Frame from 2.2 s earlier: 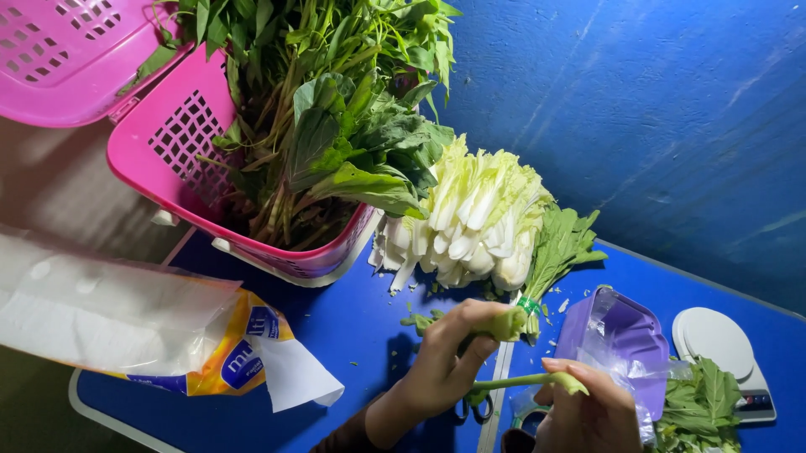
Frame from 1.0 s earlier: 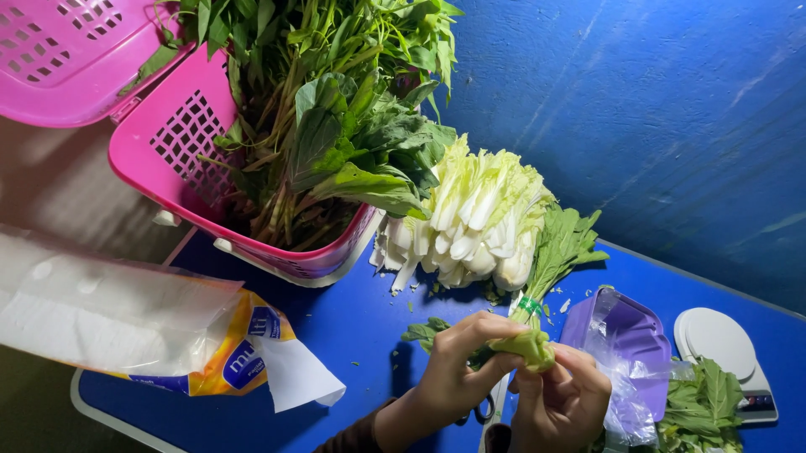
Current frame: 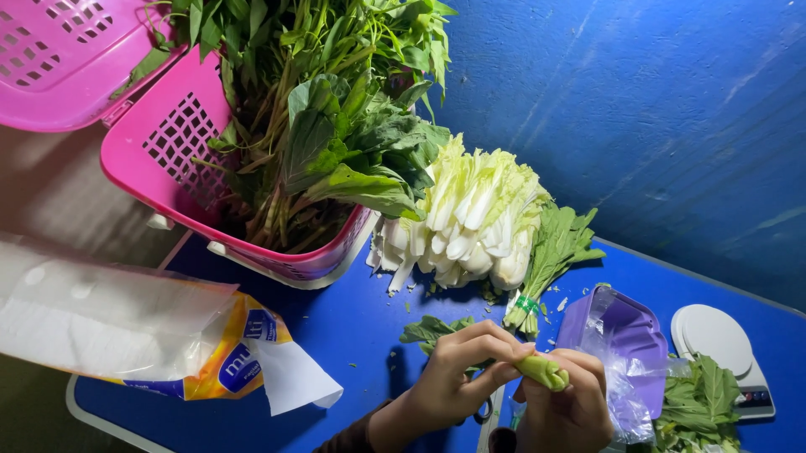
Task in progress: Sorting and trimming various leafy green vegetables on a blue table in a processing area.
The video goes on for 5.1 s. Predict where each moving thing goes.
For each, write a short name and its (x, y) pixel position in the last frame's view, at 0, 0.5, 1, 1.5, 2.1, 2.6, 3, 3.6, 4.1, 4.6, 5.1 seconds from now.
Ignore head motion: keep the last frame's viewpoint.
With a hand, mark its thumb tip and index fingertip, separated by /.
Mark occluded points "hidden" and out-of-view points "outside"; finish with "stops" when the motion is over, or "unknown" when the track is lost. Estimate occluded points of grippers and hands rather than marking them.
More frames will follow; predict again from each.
bunch of leafy green stalks: (510, 360) (508, 358) (516, 355) (499, 357) (489, 362) (517, 364) (510, 364) (522, 368) stops
handful of broad-leaved green stems: (305, 147) (305, 147) (305, 147) (305, 147) (305, 147) (305, 147) (305, 147) (305, 147) (295, 160) (286, 150) (230, 154)
left hand: (521, 367)/(527, 353) (506, 354)/(521, 344) (518, 363)/(535, 350) (520, 398)/(542, 350) (487, 382)/(499, 319) (517, 373)/(503, 314) (262, 244)/(247, 198) (275, 198)/(278, 196) (264, 206)/(267, 187) (228, 167)/(244, 141) (140, 48)/(171, 54)
right hand: (539, 368)/(544, 363) (538, 375)/(538, 367) (544, 364)/(552, 358) (529, 389)/(564, 370) (500, 400)/(507, 335) (540, 389)/(530, 370) (548, 392)/(535, 372) (551, 385)/(538, 372) (549, 387)/(538, 370) (546, 382)/(534, 366) (544, 377)/(533, 364)

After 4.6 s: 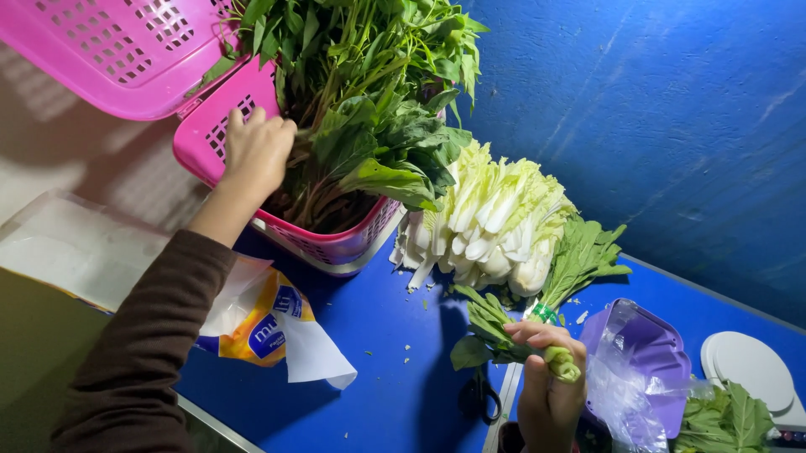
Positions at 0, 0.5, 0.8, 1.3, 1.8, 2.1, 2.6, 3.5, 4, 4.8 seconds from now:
bunch of leafy green stalks: (514, 342) (513, 342) (512, 342) (551, 341) (540, 329) (545, 331) (531, 331) (496, 343) (470, 336) (495, 331)
handful of broad-leaved green stems: (325, 142) (279, 130) (318, 198) (518, 326) (520, 337) (519, 322) (524, 312) (433, 267) (422, 286) (463, 324)
left hand: (275, 157)/(290, 135) (220, 47)/(242, 51) (273, 37)/(272, 54) (528, 354)/(539, 322) (489, 373)/(533, 383) (466, 342)/(528, 313) (498, 336)/(536, 305) (452, 287)/(454, 263) (446, 301)/(457, 297) (502, 344)/(510, 311)
right hand: (539, 354)/(531, 342) (538, 351)/(530, 341) (537, 352)/(530, 340) (602, 333)/(575, 319) (575, 316)/(567, 304) (579, 317)/(571, 308) (563, 309)/(551, 298) (497, 339)/(489, 324) (467, 338)/(459, 311) (514, 339)/(503, 319)

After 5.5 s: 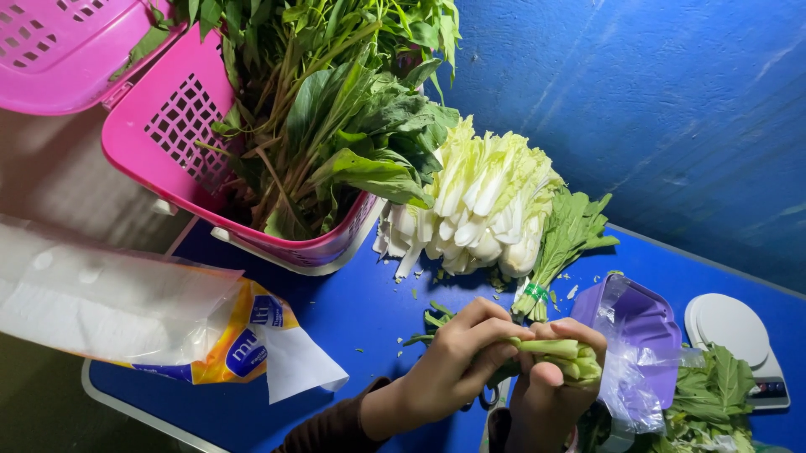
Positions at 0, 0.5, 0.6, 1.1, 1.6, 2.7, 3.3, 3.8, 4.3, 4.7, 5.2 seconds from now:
bunch of leafy green stalks: (523, 354) (529, 359) (529, 356) (526, 363) (526, 357) (516, 360) (520, 352) (504, 359) (511, 346) (508, 361) (508, 361)
left hand: (509, 344)/(530, 332) (522, 367)/(524, 358) (524, 364)/(519, 358) (467, 325)/(473, 326) (515, 346)/(514, 343) (531, 363)/(523, 334) (532, 367)/(519, 325) (509, 360)/(512, 344) (427, 299)/(430, 284) (508, 366)/(505, 350) (521, 359)/(489, 355)
right hand: (551, 376)/(559, 330) (581, 389)/(568, 324) (575, 384)/(568, 328) (568, 357)/(567, 352) (524, 363)/(544, 336) (544, 361)/(541, 343) (551, 370)/(542, 347) (510, 375)/(507, 315) (547, 353)/(539, 313) (524, 395)/(519, 318) (535, 395)/(515, 322)

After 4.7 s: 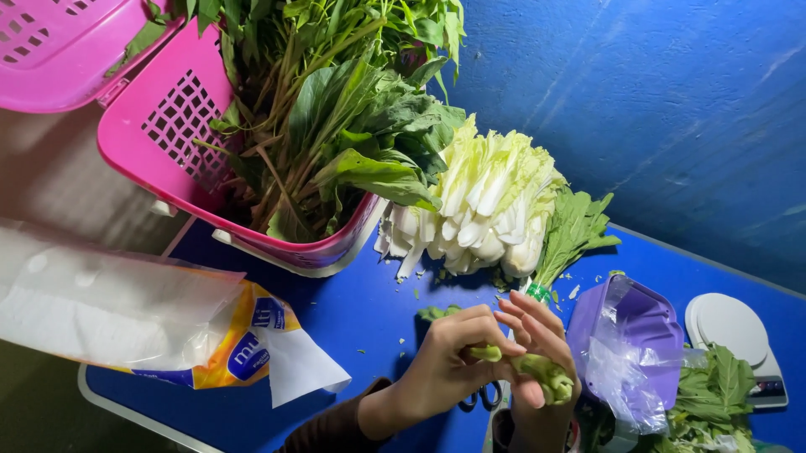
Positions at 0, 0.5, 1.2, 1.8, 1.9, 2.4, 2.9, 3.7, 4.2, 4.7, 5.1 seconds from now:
bunch of leafy green stalks: (519, 366) (519, 366) (526, 355) (525, 355) (524, 355) (532, 357) (533, 362) (524, 359) (505, 338) (515, 342) (511, 337)
left hand: (519, 372)/(516, 355) (531, 364)/(498, 360) (531, 362)/(532, 348) (544, 367)/(540, 358) (554, 372)/(549, 359) (556, 382)/(557, 366) (576, 388)/(580, 369) (525, 379)/(543, 361) (529, 358)/(521, 347) (535, 352)/(532, 349) (534, 348)/(516, 336)
right hand: (535, 401)/(529, 322) (547, 401)/(524, 326) (558, 379)/(542, 317) (571, 388)/(544, 347) (571, 384)/(544, 344) (577, 400)/(543, 345) (583, 427)/(561, 369) (545, 410)/(520, 318) (566, 384)/(564, 313) (550, 344)/(542, 334) (546, 346)/(544, 332)

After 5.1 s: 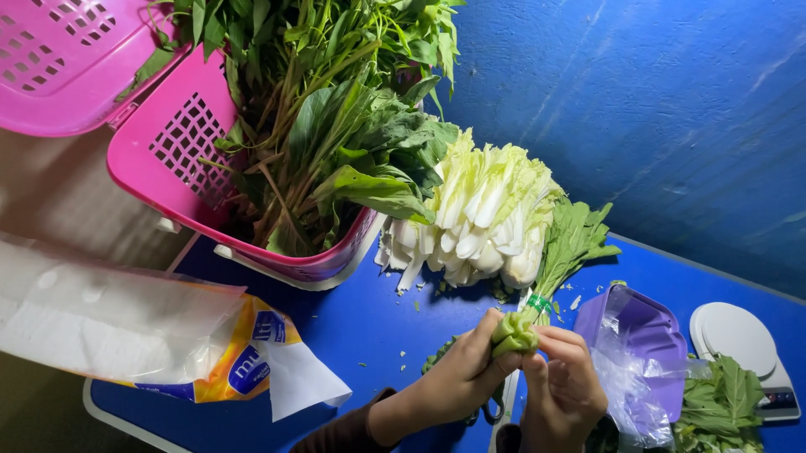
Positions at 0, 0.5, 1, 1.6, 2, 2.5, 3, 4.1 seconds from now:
bunch of leafy green stalks: (501, 345) (500, 343) (504, 347) (458, 353) (471, 358) (496, 362) (473, 384) (455, 346)
left hand: (522, 355)/(507, 345) (511, 355)/(509, 344) (518, 363)/(518, 341) (518, 358)/(516, 349) (527, 375)/(503, 376) (498, 376)/(496, 360) (504, 413)/(544, 352) (512, 353)/(498, 353)
right hand: (535, 353)/(533, 340) (519, 350)/(529, 347) (521, 358)/(542, 342) (554, 410)/(525, 339) (548, 392)/(546, 370) (617, 379)/(601, 383) (486, 426)/(505, 420) (625, 357)/(633, 333)

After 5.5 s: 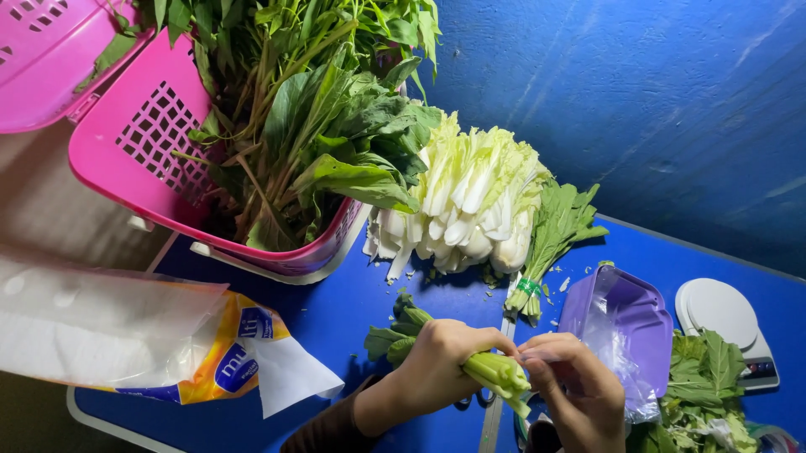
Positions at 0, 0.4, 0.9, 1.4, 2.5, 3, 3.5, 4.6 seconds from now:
bunch of leafy green stalks: (453, 356) (440, 353) (430, 343) (436, 335) (445, 329) (446, 336) (454, 334) (465, 326)
clear plastic strip: (535, 362) (584, 372) (597, 365) (594, 297) (503, 386) (502, 381) (509, 380) (528, 386)
left hand: (513, 369)/(513, 360) (489, 375)/(493, 367) (475, 354)/(476, 351) (480, 336)/(482, 331) (485, 329)/(486, 326) (484, 339)/(487, 336) (489, 342)/(487, 323) (504, 331)/(487, 326)
right hand: (531, 363)/(526, 360) (664, 378)/(669, 363) (722, 385)/(717, 380) (627, 324)/(752, 337) (525, 443)/(515, 410) (517, 387)/(519, 382) (526, 373)/(524, 376) (565, 352)/(553, 350)

